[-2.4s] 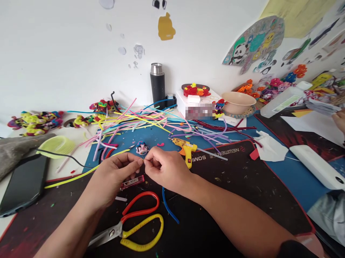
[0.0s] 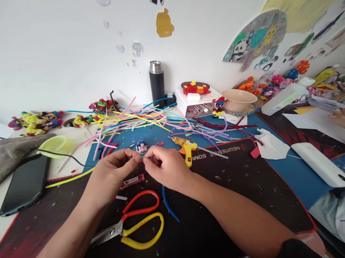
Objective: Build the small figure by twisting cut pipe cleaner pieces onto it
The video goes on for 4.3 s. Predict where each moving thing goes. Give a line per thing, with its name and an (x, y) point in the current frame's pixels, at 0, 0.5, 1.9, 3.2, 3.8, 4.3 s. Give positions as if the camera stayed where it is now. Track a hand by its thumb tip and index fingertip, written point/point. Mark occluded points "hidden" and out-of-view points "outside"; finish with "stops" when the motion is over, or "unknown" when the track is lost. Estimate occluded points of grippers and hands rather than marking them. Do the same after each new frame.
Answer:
left hand: (145, 157)/(139, 160) (144, 155)/(141, 160) (148, 161)/(142, 165) (140, 156)/(140, 155) (138, 157)/(145, 155) (138, 157)/(143, 157)
right hand: (145, 161)/(146, 165) (144, 158)/(145, 162) (137, 160)/(147, 165) (140, 158)/(145, 164) (138, 160)/(145, 166) (137, 161)/(144, 166)

